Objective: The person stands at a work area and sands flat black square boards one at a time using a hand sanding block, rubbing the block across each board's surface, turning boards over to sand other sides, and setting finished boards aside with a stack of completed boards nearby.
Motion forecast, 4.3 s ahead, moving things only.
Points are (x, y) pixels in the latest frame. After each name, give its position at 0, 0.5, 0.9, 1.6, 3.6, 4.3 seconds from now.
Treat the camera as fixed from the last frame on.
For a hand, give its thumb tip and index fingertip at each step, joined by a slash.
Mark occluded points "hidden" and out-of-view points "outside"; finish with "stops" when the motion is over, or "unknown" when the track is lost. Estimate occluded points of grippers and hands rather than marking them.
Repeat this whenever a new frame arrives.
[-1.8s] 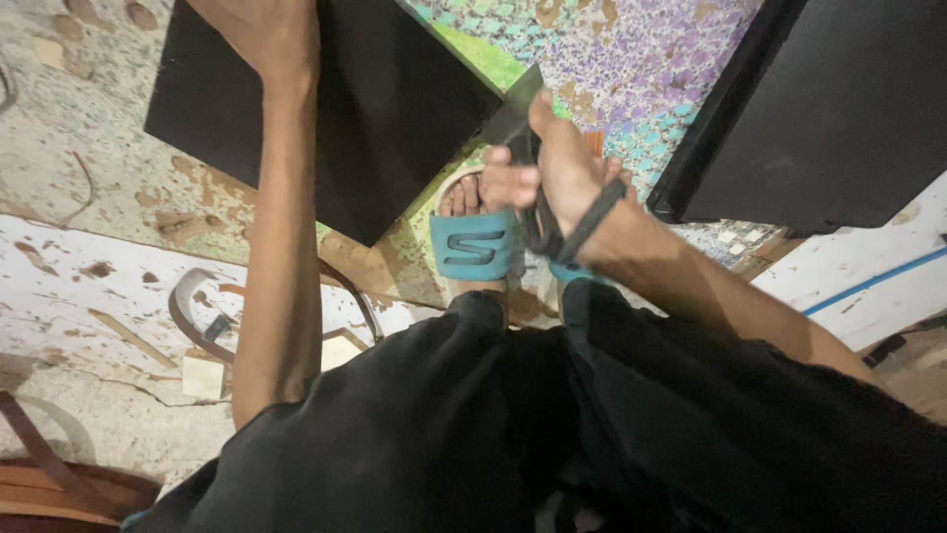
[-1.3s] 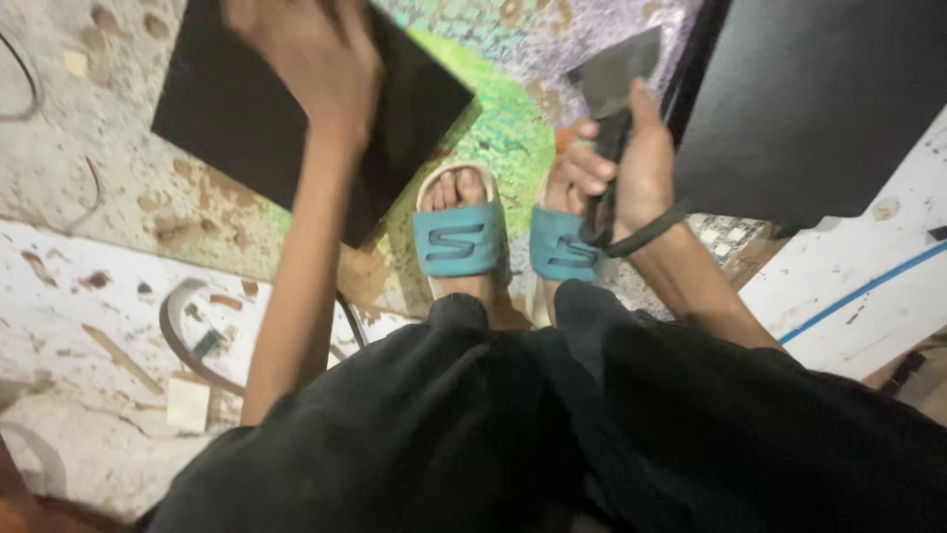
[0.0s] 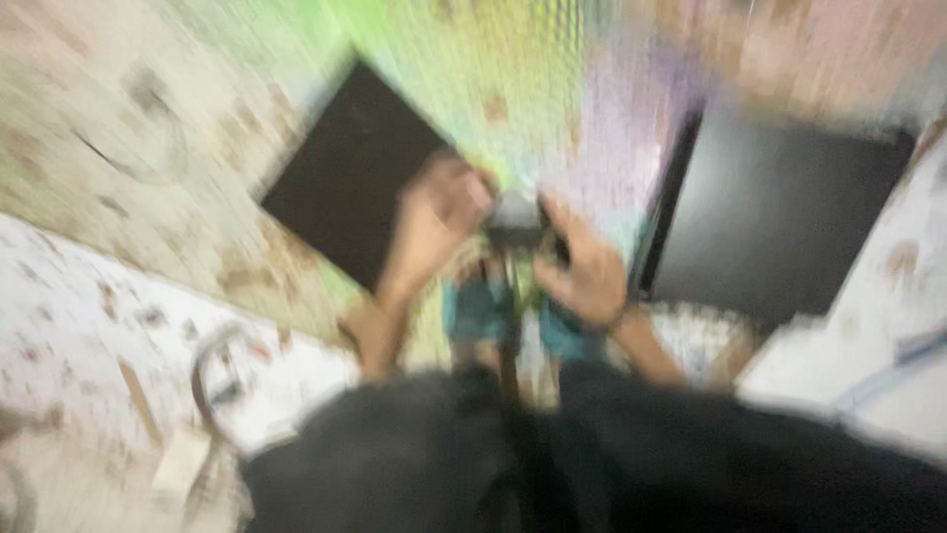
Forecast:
metal scraper with black handle: (530, 225) (525, 230) (521, 230) (570, 211) (498, 107) (585, 178)
black square board: (370, 178) (370, 178) (370, 178) (371, 182) (380, 188) (369, 211)
left hand: (473, 207)/(474, 194) (503, 186)/(500, 192) (487, 182)/(483, 189) (475, 234)/(480, 197) (389, 76)/(341, 64) (313, 176)/(285, 160)
right hand: (535, 263)/(544, 198) (512, 261)/(533, 186) (512, 262)/(525, 186) (545, 237)/(587, 167) (461, 144)/(517, 36) (560, 186)/(620, 140)

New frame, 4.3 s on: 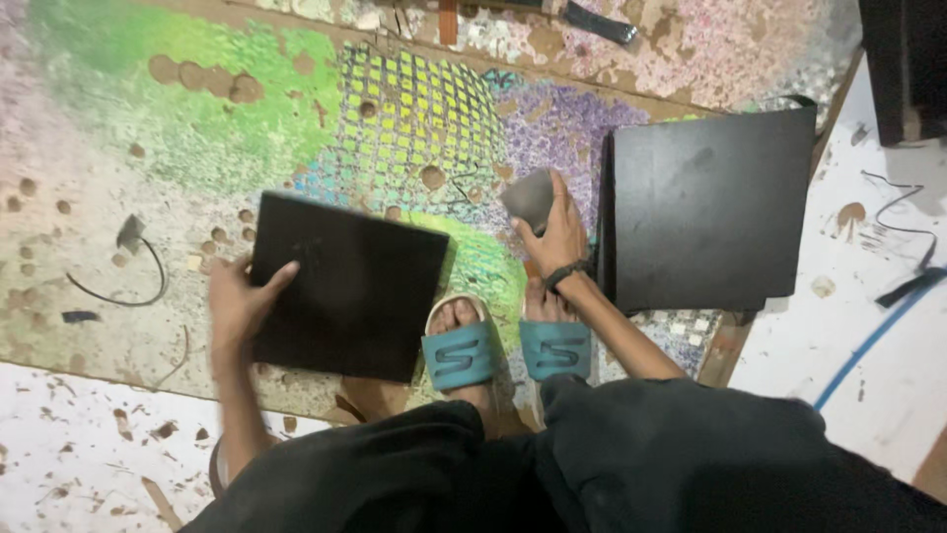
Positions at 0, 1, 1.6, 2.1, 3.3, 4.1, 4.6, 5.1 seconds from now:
metal scraper with black handle: (539, 210) (550, 264) (822, 262) (869, 233) (544, 213) (522, 262) (512, 262) (525, 238)
black square board: (349, 287) outside outside outside stops
black square board: (710, 210) (710, 210) (723, 217) (715, 188) (369, 219) (374, 247) (368, 235) (367, 230)
left hand: (290, 269)/(264, 261) (451, 17)/outside (652, 270)/(619, 225) (538, 233)/(548, 184) (364, 314)/(327, 300) (386, 329)/(339, 318) (447, 217)/(428, 178) (442, 209)/(428, 174)
right hand: (518, 223)/(560, 170) (521, 282)/(569, 213) (805, 275)/(847, 262) (800, 269)/(849, 205) (533, 171)/(524, 185) (539, 233)/(517, 265) (529, 229)/(513, 263) (519, 220)/(511, 239)

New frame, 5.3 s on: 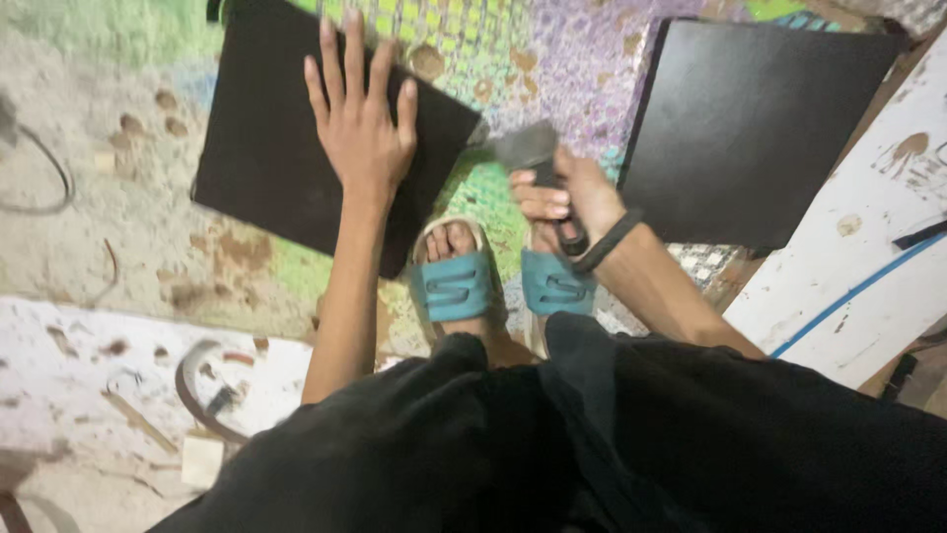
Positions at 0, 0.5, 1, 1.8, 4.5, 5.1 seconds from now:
metal scraper with black handle: (545, 178) (494, 40) (441, 41) (419, 82) (436, 215) (518, 153)
black square board: (323, 133) (332, 136) (324, 137) (315, 136) (284, 125) (254, 229)
left hand: (407, 80)/(390, 36) (474, 141)/(486, 109) (464, 163)/(479, 138) (460, 214)/(472, 194) outside (380, 188)/(372, 170)
right hand: (553, 143)/(532, 179) (476, 100)/(522, 3) (456, 88)/outside (441, 134)/(438, 39) (441, 239)/(442, 166) (497, 192)/(505, 127)

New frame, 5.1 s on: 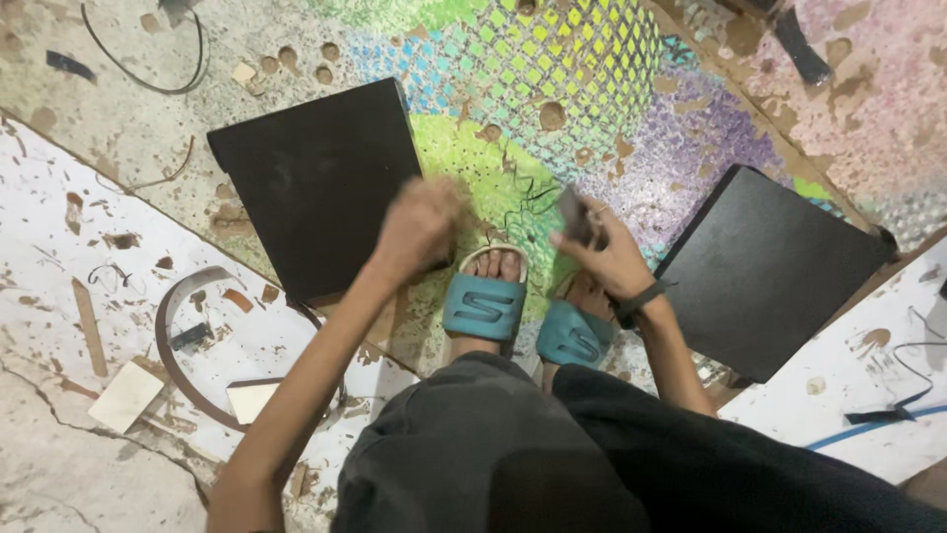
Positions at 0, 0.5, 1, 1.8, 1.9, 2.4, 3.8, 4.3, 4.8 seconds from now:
metal scraper with black handle: (579, 225) (553, 239) (558, 266) (515, 267) (513, 270) (537, 241) (480, 180) (472, 181) (454, 192)
black square board: (326, 192) (348, 206) (380, 208) (384, 210) (385, 209) (384, 209) (379, 204) (362, 199) (360, 200)
left hand: (447, 206)/(450, 188) (460, 169)/(453, 134) (442, 170)/(436, 122) (443, 180)/(428, 130) (443, 184)/(427, 134) (444, 174)/(429, 126) (485, 262)/(488, 251) (450, 285)/(459, 273) (466, 288)/(476, 272)
right hand: (552, 247)/(572, 201) (535, 226)/(541, 204) (591, 223)/(540, 252) (542, 218)/(500, 267) (540, 220)/(501, 260) (544, 205)/(522, 233) (491, 203)/(515, 146) (487, 212)/(508, 150) (465, 221)/(475, 149)

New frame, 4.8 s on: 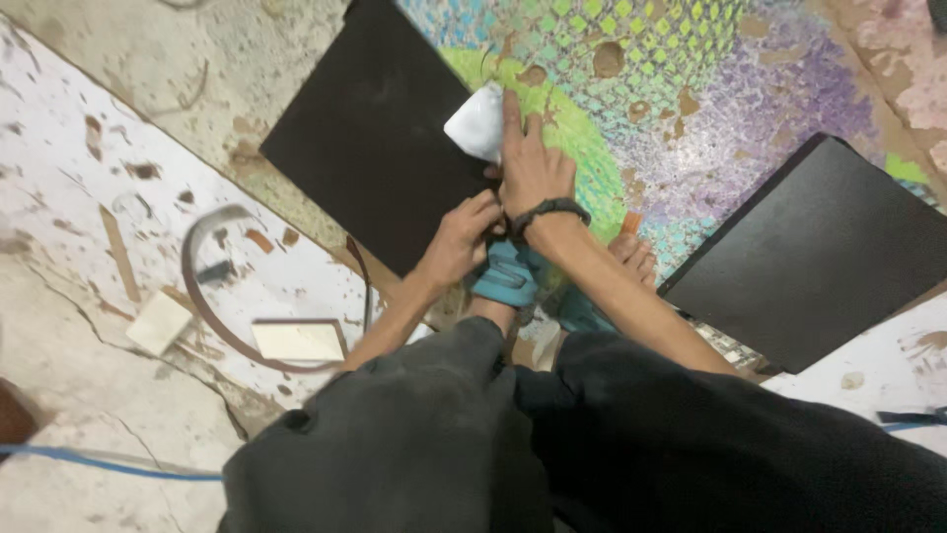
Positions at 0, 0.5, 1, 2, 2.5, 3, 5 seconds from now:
metal scraper with black handle: (487, 136) (592, 117) (514, 189) (554, 209) (538, 223) (593, 200) (536, 201)
left hand: (492, 243)/(503, 228) (222, 255)/(195, 244) (484, 156)/(482, 165) (329, 123)/(341, 108) (512, 187)/(508, 190) (500, 239)/(497, 230) unknown
right hand: (496, 170)/(515, 89) (540, 130)/(564, 79) (499, 245)/(526, 143) (523, 247)/(577, 166) (522, 256)/(551, 175) (602, 199)/(646, 143) (531, 205)/(560, 156)

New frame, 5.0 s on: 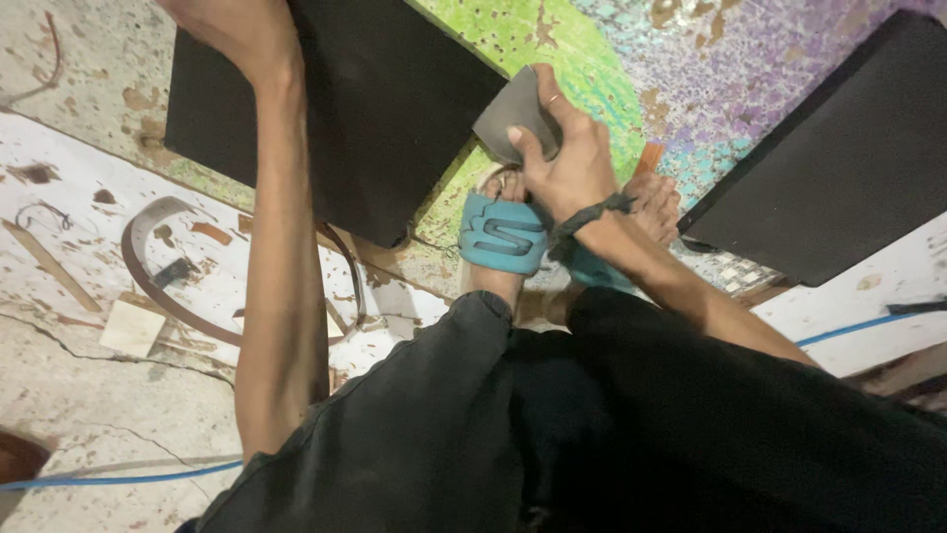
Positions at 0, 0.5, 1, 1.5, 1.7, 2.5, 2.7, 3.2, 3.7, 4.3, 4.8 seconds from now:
metal scraper with black handle: (525, 126) (546, 65) outside (600, 79) (610, 56) (677, 161) (633, 113) (640, 122) (634, 122) (684, 146) (708, 143)
black square board: hidden hidden (326, 81) (350, 58) (331, 99) outside outside outside outside outside outside

